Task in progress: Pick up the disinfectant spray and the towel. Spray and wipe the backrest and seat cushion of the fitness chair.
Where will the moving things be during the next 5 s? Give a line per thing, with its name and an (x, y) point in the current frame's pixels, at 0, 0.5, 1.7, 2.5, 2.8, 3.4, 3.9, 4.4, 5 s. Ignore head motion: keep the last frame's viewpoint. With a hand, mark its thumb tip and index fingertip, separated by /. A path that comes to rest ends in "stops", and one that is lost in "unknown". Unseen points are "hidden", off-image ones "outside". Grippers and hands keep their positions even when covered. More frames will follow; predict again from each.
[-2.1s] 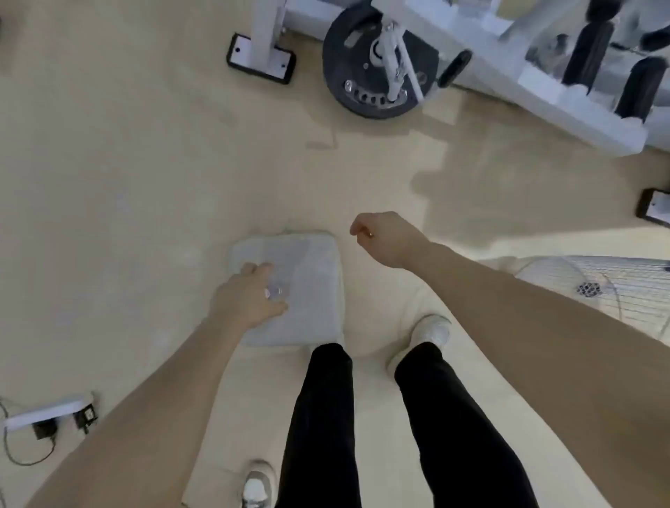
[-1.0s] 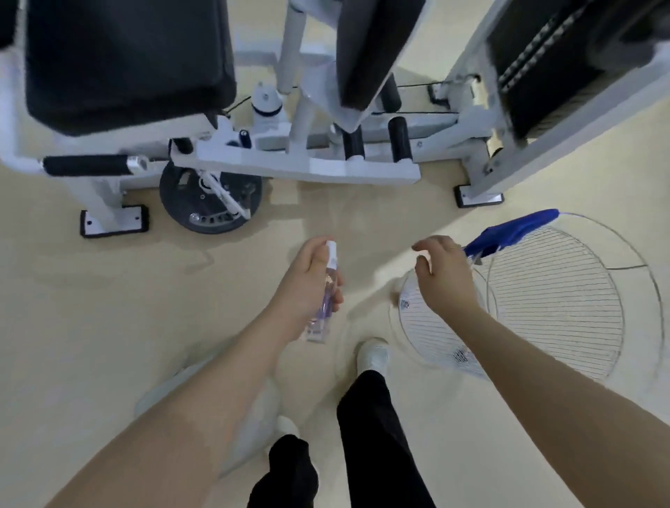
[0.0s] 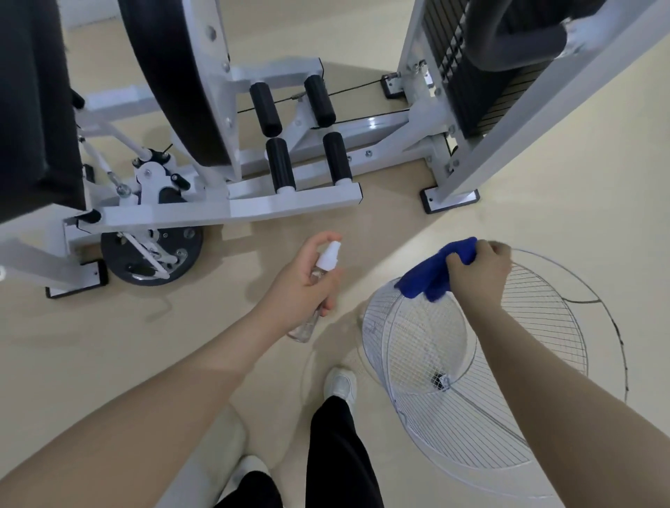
small clear spray bottle with white nozzle: (316, 289) (183, 235) outside outside outside outside outside hidden hidden
blue towel: (435, 269) (233, 319) outside outside outside outside outside outside outside
left hand: (338, 267)/(343, 237) (175, 174)/(170, 144) outside outside outside outside outside unknown
right hand: (457, 259)/(462, 259) (188, 249)/(190, 259) outside outside outside outside outside outside outside

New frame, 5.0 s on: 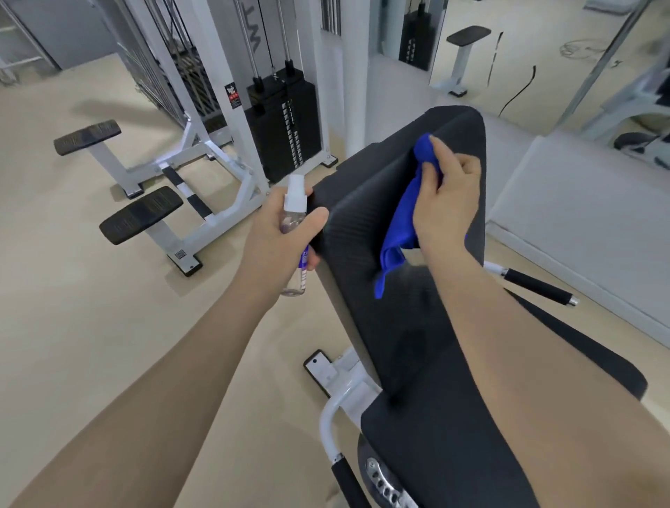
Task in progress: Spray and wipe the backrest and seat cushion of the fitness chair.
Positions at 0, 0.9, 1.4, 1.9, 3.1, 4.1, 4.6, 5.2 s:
small clear spray bottle with white nozzle: (294, 237) (312, 230) (341, 250) (347, 251) (305, 278) (431, 270) (427, 264) (427, 266)
blue towel: (405, 215) (394, 269) (437, 250) (454, 230) (395, 247) (455, 221) (464, 237) (454, 284)
left hand: (322, 207)/(318, 194) (328, 223)/(313, 210) (339, 250)/(331, 212) (347, 251)/(339, 208) (330, 268)/(304, 243) (437, 276)/(421, 223) (423, 271)/(412, 224) (420, 275)/(421, 233)
right hand: (432, 162)/(434, 133) (385, 254)/(357, 218) (431, 245)/(411, 206) (469, 205)/(472, 173) (412, 213)/(414, 187) (463, 208)/(453, 183) (473, 220)/(460, 201) (461, 274)/(450, 247)

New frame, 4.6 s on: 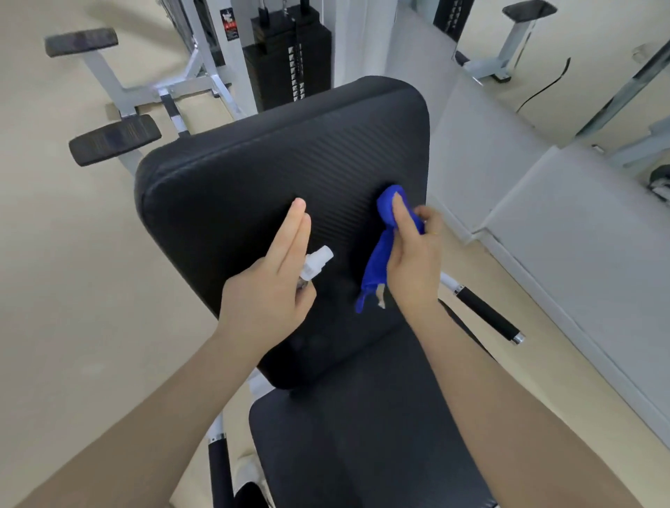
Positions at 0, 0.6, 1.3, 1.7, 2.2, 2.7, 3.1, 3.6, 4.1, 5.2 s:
small clear spray bottle with white nozzle: (309, 270) (313, 273) (240, 343) (208, 328) (217, 340) (258, 378) (282, 375) (286, 352) (213, 341) (334, 352)
blue towel: (383, 246) (367, 296) (334, 301) (259, 345) (299, 328) (323, 338) (320, 347) (309, 282) (303, 284) (404, 296)
left hand: (301, 278)/(304, 219) (301, 282)/(318, 233) (235, 340)/(256, 319) (218, 327)/(216, 314) (223, 339)/(223, 331) (263, 376)/(269, 360) (285, 373)/(287, 366) (294, 357)/(290, 352) (232, 339)/(223, 343) (332, 356)/(334, 348)
right hand: (398, 229)/(390, 203) (379, 286)/(376, 254) (356, 293)/(346, 254) (253, 349)/(249, 308) (315, 332)/(323, 289) (344, 346)/(343, 299) (332, 364)/(331, 317) (322, 285)/(306, 242) (323, 290)/(299, 233) (418, 309)/(429, 268)

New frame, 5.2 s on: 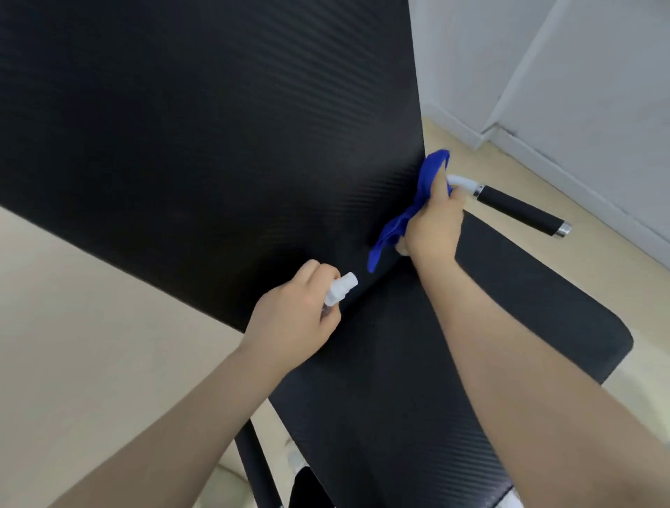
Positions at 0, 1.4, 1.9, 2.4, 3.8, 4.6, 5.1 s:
small clear spray bottle with white nozzle: (334, 294) (257, 344) (194, 367) (315, 384) (393, 387) (375, 344) (390, 346)
blue towel: (412, 209) (316, 316) (264, 344) (432, 435) (484, 485) (545, 462) (499, 433)
left hand: (332, 300)/(333, 290) (263, 350)/(269, 328) (218, 352)/(199, 309) (330, 362)/(358, 330) (395, 388)/(412, 353) (368, 345)/(373, 329) (392, 347)/(399, 327)
right hand: (433, 220)/(437, 164) (317, 315)/(342, 268) (282, 341)/(266, 292) (461, 420)/(442, 364) (485, 429)/(496, 404) (582, 427)/(611, 415) (522, 399)/(539, 373)

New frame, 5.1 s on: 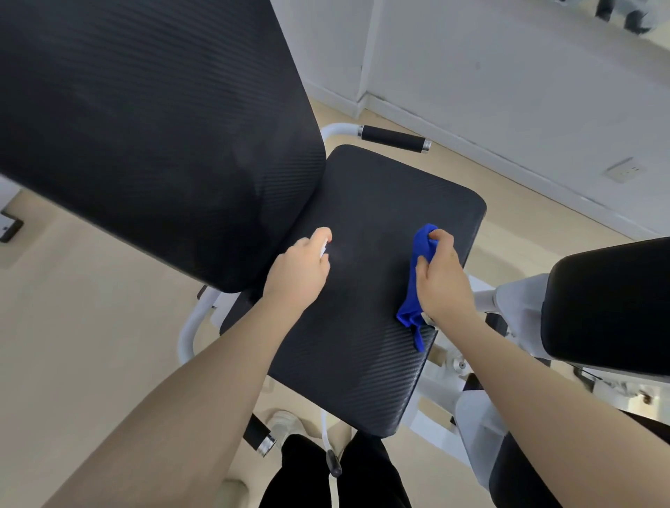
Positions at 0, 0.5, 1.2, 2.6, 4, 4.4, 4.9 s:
small clear spray bottle with white nozzle: (321, 252) (258, 317) (249, 325) (209, 348) (308, 362) (307, 361) (343, 276)
blue towel: (417, 287) (363, 284) (381, 220) (296, 321) (406, 384) (444, 337) (488, 236)
left hand: (322, 251)/(324, 235) (270, 323)/(252, 295) (268, 334)/(250, 293) (219, 354)/(228, 332) (327, 378)/(311, 332) (329, 381)/(313, 338) (358, 283)/(345, 261)
right hand: (423, 254)/(429, 234) (334, 309)/(314, 302) (359, 208)/(348, 193) (265, 327)/(256, 302) (388, 403)/(362, 386) (429, 342)/(405, 315) (479, 240)/(463, 217)

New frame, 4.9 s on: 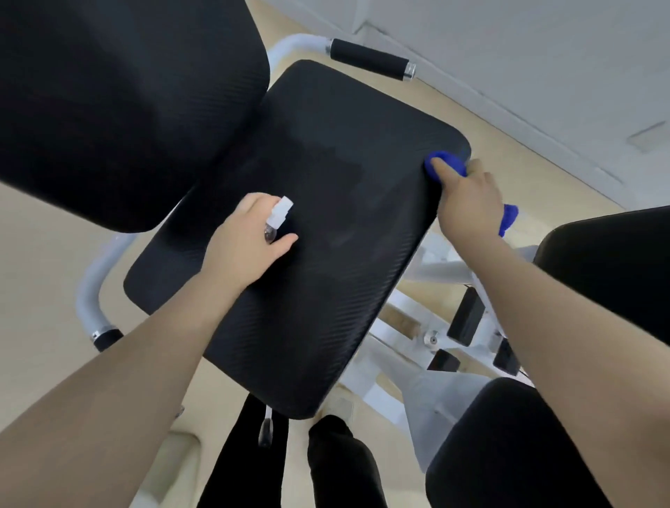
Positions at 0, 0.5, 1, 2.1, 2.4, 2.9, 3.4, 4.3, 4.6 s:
small clear spray bottle with white nozzle: (274, 223) (289, 175) (292, 172) (269, 141) (262, 152) (255, 154) (251, 161) (233, 183) (231, 220)
blue towel: (468, 189) (455, 171) (414, 196) (390, 177) (414, 129) (371, 117) (345, 112) (334, 216) (395, 172)
left hand: (293, 233)/(280, 204) (303, 192)/(291, 151) (304, 193)/(294, 153) (272, 142)/(276, 124) (255, 156)/(252, 139) (251, 155)/(249, 134) (249, 165)/(246, 136) (237, 187)/(236, 153) (228, 224)/(235, 206)
right hand: (456, 192)/(439, 163) (455, 151)/(438, 126) (394, 180)/(375, 155) (336, 170)/(309, 149) (377, 102)/(370, 86) (357, 72)/(350, 68) (338, 72)/(333, 63) (292, 216)/(282, 194) (381, 146)/(363, 130)

